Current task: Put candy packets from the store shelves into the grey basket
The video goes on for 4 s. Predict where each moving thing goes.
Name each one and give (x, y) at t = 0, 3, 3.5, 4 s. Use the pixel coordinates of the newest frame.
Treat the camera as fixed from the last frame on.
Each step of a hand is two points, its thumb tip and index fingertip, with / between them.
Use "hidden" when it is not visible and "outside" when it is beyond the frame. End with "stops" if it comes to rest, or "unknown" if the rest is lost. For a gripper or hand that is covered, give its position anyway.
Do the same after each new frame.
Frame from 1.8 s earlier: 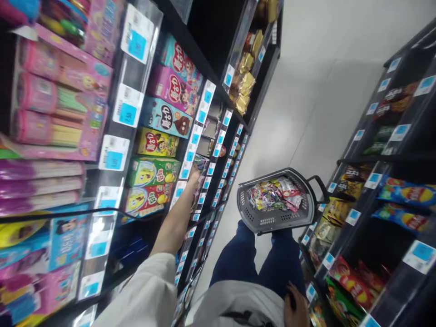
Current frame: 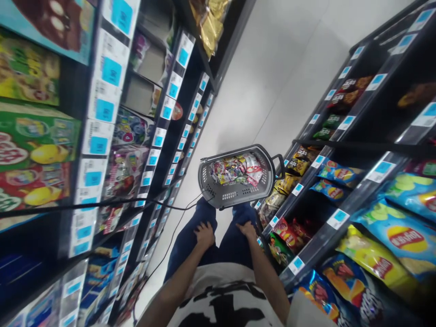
red and white candy packet: hidden (235, 201) (244, 252) outside
left hand: (211, 236)/(207, 224) (225, 239)/(218, 242) (232, 297)/(228, 291) outside
right hand: (237, 224)/(250, 222) (233, 214)/(235, 207) (257, 270)/(259, 252) outside

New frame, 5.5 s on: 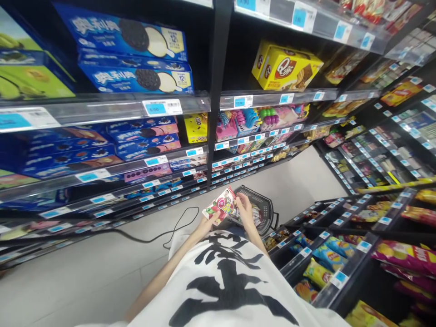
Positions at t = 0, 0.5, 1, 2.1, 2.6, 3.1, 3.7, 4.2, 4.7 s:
red and white candy packet: (221, 206) (229, 212) (230, 213) (238, 228) (268, 239) (250, 236) (226, 255) (198, 286) (181, 278)

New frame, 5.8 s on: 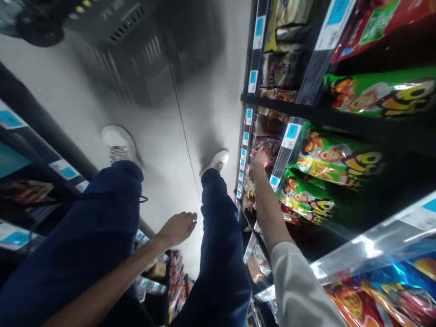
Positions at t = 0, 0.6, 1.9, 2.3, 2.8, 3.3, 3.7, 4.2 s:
left hand: (194, 221)/(195, 222) (199, 217)/(201, 216) (196, 217)/(199, 216) (196, 217)/(200, 216) (198, 215)/(201, 215) (195, 214)/(198, 213) (177, 221)/(183, 215) outside
right hand: (260, 151)/(263, 145) (258, 144)/(257, 140) (248, 154)/(253, 147) (247, 146)/(254, 140) unknown

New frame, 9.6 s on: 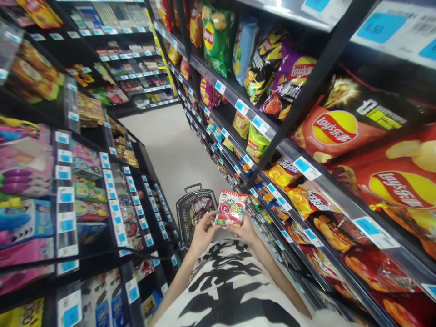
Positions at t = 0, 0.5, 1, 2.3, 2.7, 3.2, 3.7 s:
red and white candy packet: (231, 209) (224, 211) (223, 205) (234, 212) (227, 211) (225, 218) (231, 225)
left hand: (220, 224)/(217, 212) (217, 227)/(211, 214) (221, 225)/(222, 206) (227, 226)/(223, 222) (217, 225)/(213, 211) (217, 230)/(217, 227) (220, 229)/(220, 226)
right hand: (225, 228)/(229, 216) (221, 227)/(223, 215) (222, 228)/(221, 208) (245, 202)/(241, 206) (238, 204)/(236, 204) (241, 211)/(233, 208) (242, 210)/(243, 213)

